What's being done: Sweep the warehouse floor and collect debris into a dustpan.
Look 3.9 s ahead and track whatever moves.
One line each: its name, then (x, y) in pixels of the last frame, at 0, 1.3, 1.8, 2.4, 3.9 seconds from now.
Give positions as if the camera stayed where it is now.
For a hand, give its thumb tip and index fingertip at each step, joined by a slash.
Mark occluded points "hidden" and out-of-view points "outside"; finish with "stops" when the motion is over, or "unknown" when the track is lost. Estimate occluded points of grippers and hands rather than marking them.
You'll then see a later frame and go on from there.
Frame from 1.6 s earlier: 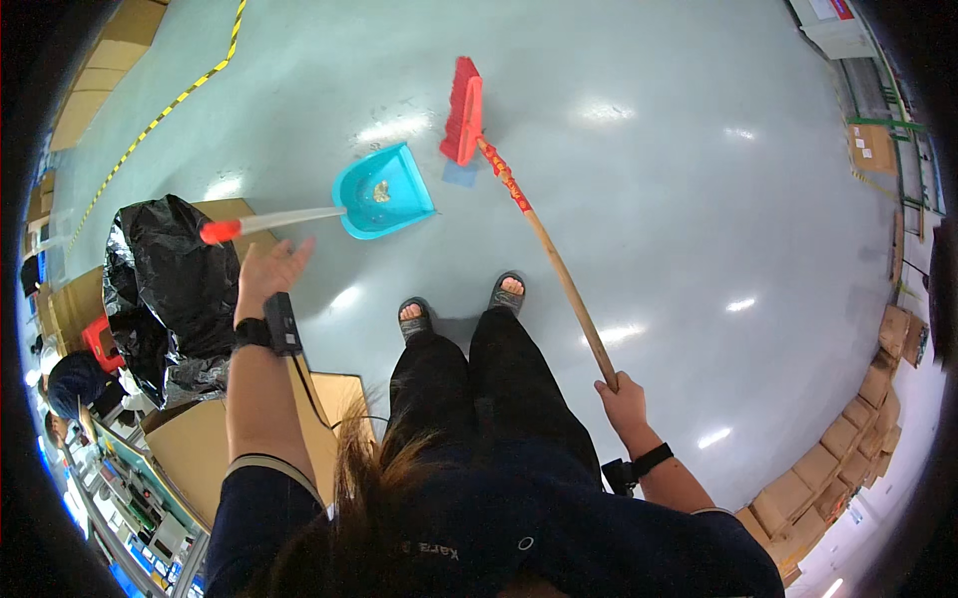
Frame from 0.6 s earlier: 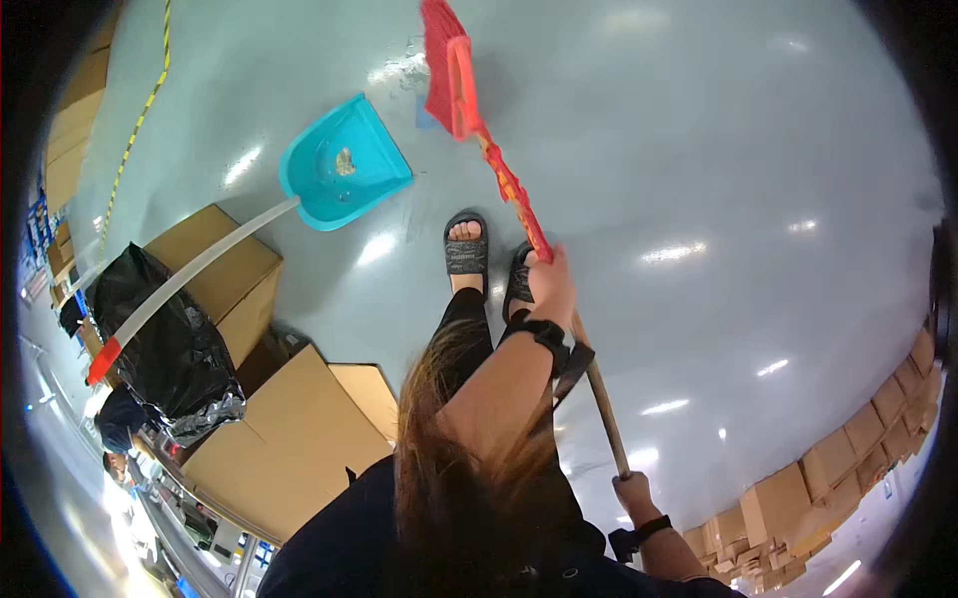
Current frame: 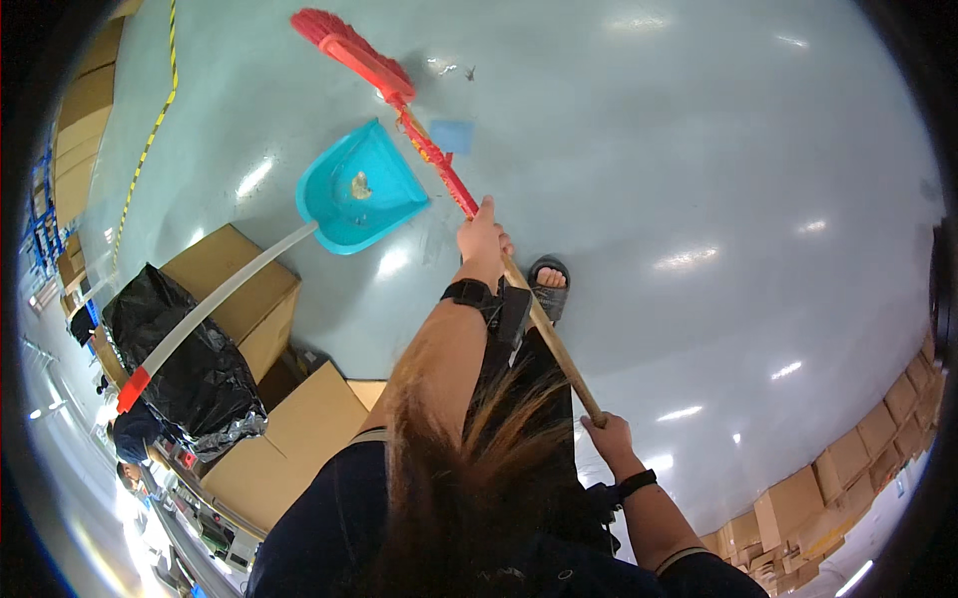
red broom with wooden handle: (446, 172) (712, 235) (711, 282) (669, 263) (522, 38)
blue long-handled dustpan: (353, 191) (353, 191) (353, 191) (355, 181) (315, 267)
left hand: (492, 205)/(492, 226) (245, 413)/(267, 379) (140, 336)/(140, 312) (149, 336)/(164, 326) (245, 506)/(248, 503)
right hand: (584, 427)/(593, 431) (722, 426)/(735, 416) (778, 403)/(779, 403) (763, 349)/(771, 353) (699, 190)/(715, 198)

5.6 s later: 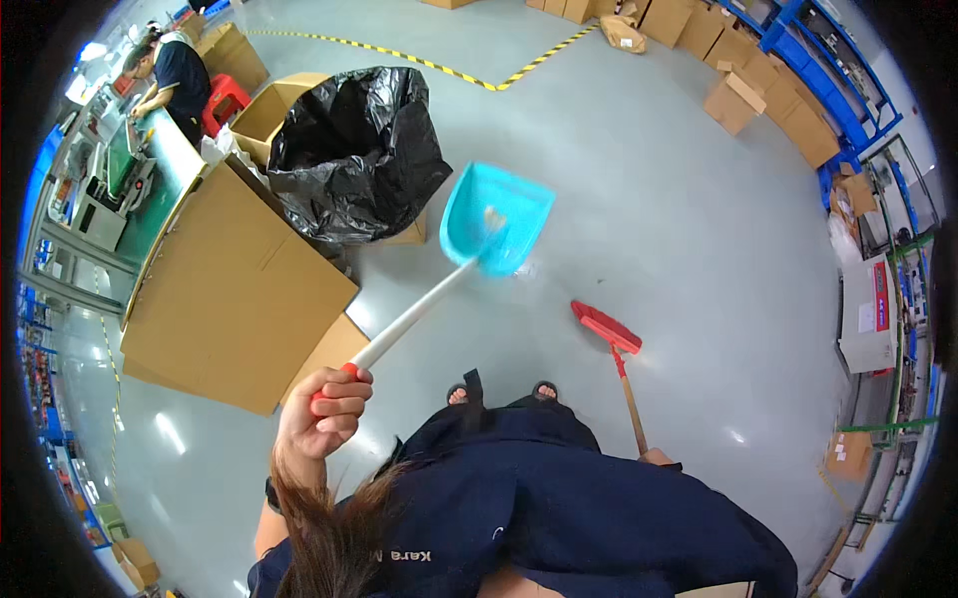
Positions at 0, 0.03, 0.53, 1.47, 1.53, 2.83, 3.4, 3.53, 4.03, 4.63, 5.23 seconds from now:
red broom with wooden handle: (623, 374) (621, 372) (621, 360) (622, 355) (625, 355) (563, 343) (509, 452) (509, 461) (552, 381) (646, 254) (663, 187)
blue long-handled dustpan: (493, 227) (494, 208) (333, 30) (301, 102) (307, 95) (391, 528) (569, 587) (562, 590) (547, 552) (615, 378) (628, 208)
left hand: (343, 372)/(352, 376) (332, 370)/(344, 372) (250, 278)/(258, 276) (355, 304)/(356, 322) (356, 302)/(356, 320) (554, 550)/(565, 559) (634, 559)/(646, 564) (624, 561)/(636, 566) (599, 529)/(607, 534) (624, 397)/(627, 410) (620, 234)/(625, 243)
right hand: (645, 461)/(647, 461) (640, 462)/(643, 461) (610, 448)/(616, 452) (630, 443)/(638, 445) (637, 439)/(646, 441) (648, 238)/(653, 231) (610, 387)/(620, 386) (622, 383)/(631, 379) (668, 291)/(671, 281) (724, 285)/(727, 284) (715, 246)/(719, 254)

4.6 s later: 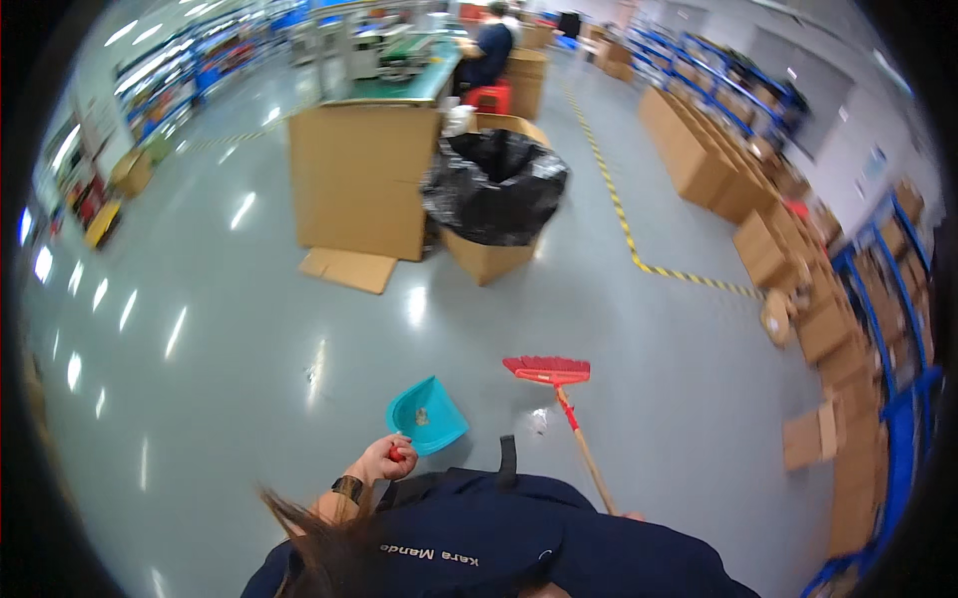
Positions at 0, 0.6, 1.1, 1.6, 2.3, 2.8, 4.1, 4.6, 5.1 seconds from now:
red broom with wooden handle: (572, 419) (656, 408) (685, 341) (698, 279) (653, 220) (634, 183) (597, 133) (589, 113) (584, 109)
blue long-handled dustpan: (422, 420) (576, 335) (627, 262) (653, 222) (618, 159) (602, 139) (565, 100) (563, 92) (550, 90)
left hand: (408, 438)/(395, 444) (543, 333)/(536, 338) (605, 261)/(600, 262) (630, 221)/(626, 222) (613, 167)/(610, 169) (599, 145)/(598, 146) (561, 101)/(562, 101) (558, 92)/(559, 93) (549, 92)/(550, 92)
right hand: (607, 521)/(613, 527) (646, 495)/(643, 506) (696, 419)/(696, 428) (720, 329)/(723, 338) (691, 260)/(692, 266) (678, 207)/(681, 212) (638, 141)/(642, 145) (627, 120)/(630, 122) (619, 107)/(622, 107)

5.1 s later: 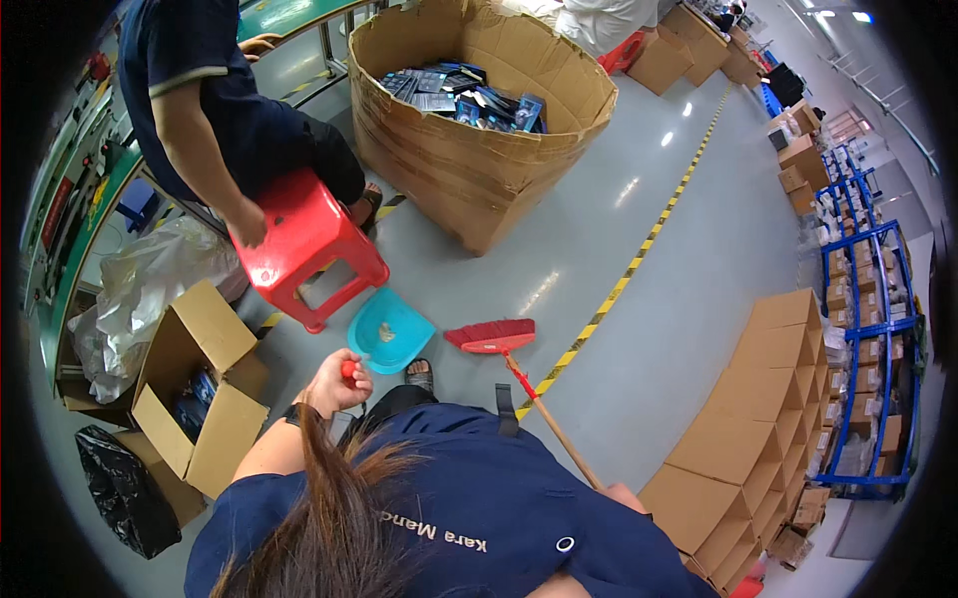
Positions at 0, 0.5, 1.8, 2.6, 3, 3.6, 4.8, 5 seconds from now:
red broom with wooden handle: (531, 393) (566, 370) (518, 392) (442, 263) (407, 253) (269, 195) (338, 210) (335, 207)
blue long-handled dustpan: (385, 335) (437, 320) (437, 500) (429, 396) (340, 379) (297, 329) (306, 340) (303, 344)
left hand: (356, 355)/(350, 363) (393, 353)/(390, 362) (423, 550)/(426, 555) (427, 526)/(435, 527) (348, 489)/(357, 491) (279, 422)/(296, 414) (270, 432)/(278, 428) (277, 434)/(283, 429)
right hand: (594, 493)/(604, 499) (642, 425)/(650, 422) (604, 439)/(614, 435) (545, 321)/(555, 320) (563, 322)/(580, 320) (341, 224)/(356, 232) (472, 205)/(491, 208) (492, 196)/(513, 201)

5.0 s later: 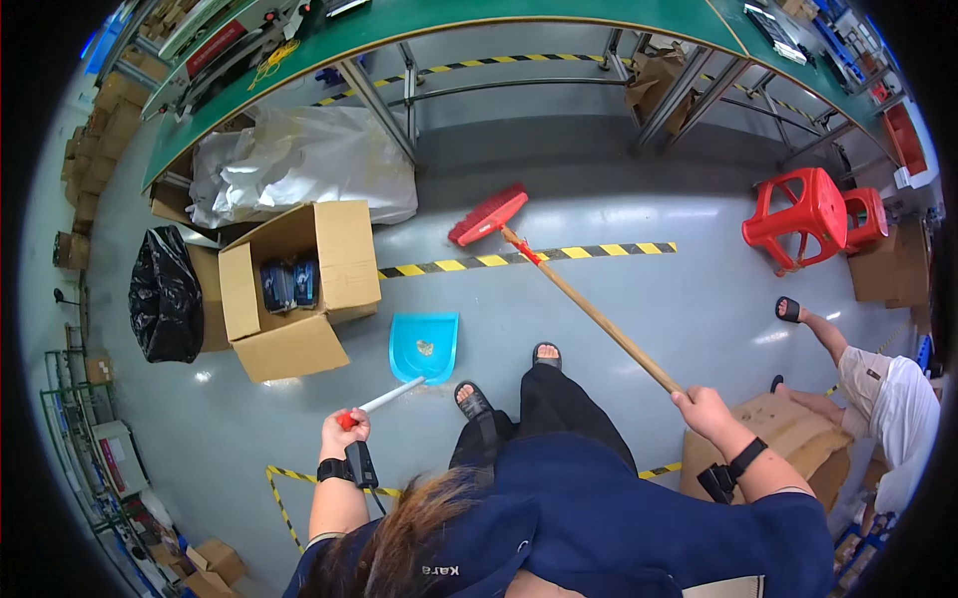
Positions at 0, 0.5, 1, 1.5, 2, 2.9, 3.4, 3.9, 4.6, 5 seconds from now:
red broom with wooden handle: (542, 266) (478, 292) (601, 275) (541, 353) (635, 264) (688, 248) (649, 140) (729, 236) (771, 173) (784, 180)
blue long-handled dustpan: (424, 351) (427, 383) (397, 404) (390, 397) (390, 397) (488, 333) (587, 302) (611, 309) (676, 333) (714, 361)
left hand: (346, 409)/(355, 410) (352, 478)/(370, 479) (349, 471)/(355, 471) (338, 457)/(346, 457) (344, 449)/(350, 451) (433, 425)/(441, 424) (547, 423)/(558, 422) (589, 416)/(599, 413) (668, 446)/(676, 442) (724, 459)/(728, 454)
right hand: (679, 394)/(689, 406) (605, 299)/(623, 296) (784, 328)/(806, 333) (718, 354)/(747, 343) (810, 328)/(839, 337) (820, 325)/(825, 332) (720, 215)/(726, 234) (835, 315)/(840, 326) (843, 196)/(848, 196) (853, 191)/(856, 188)

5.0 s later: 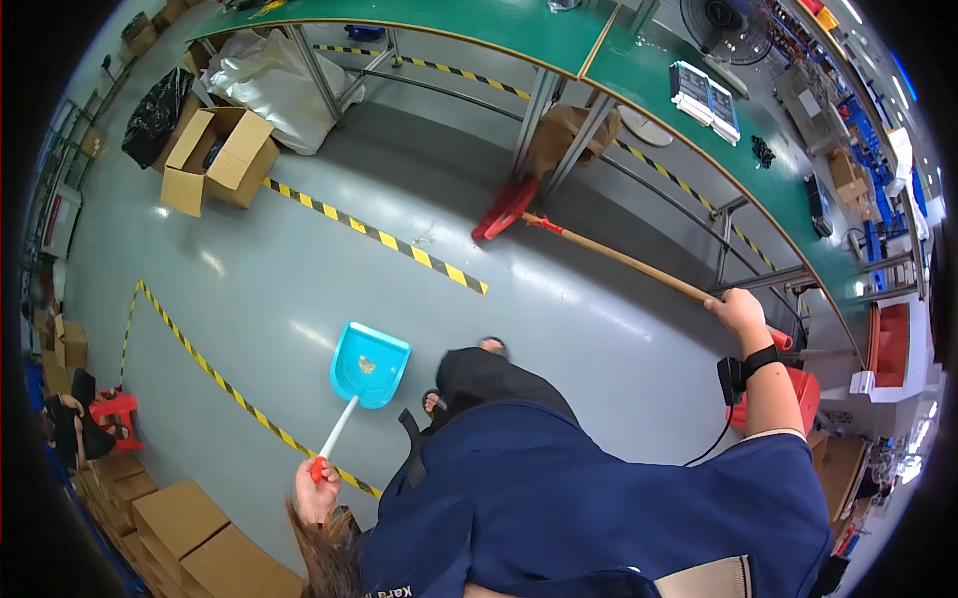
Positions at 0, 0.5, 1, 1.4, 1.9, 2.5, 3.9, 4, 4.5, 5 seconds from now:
red broom with wooden handle: (581, 239) (614, 220) (606, 312) (528, 252) (616, 324) (491, 248) (580, 309) (493, 285) (493, 309) (631, 360)
blue long-handled dustpan: (367, 368) (429, 395) (505, 384) (496, 403) (472, 416) (471, 420) (466, 424) (463, 431) (468, 418) (482, 420)
left hand: (311, 459)/(318, 460) (389, 488)/(396, 488) (441, 478)/(450, 478) (462, 485)/(471, 483) (423, 480)/(434, 482) (431, 488)/(440, 489) (433, 470)/(445, 473) (435, 478)/(445, 480) (434, 478)/(441, 482) (426, 470)/(435, 473)
right hand: (709, 305)/(725, 308) (713, 275)/(728, 286) (725, 355)/(736, 368) (632, 313)/(644, 330) (734, 405)/(739, 421) (604, 321)/(616, 340) (738, 401)/(742, 401) (645, 358)/(651, 357) (641, 380)/(649, 385) (711, 431)/(717, 441)

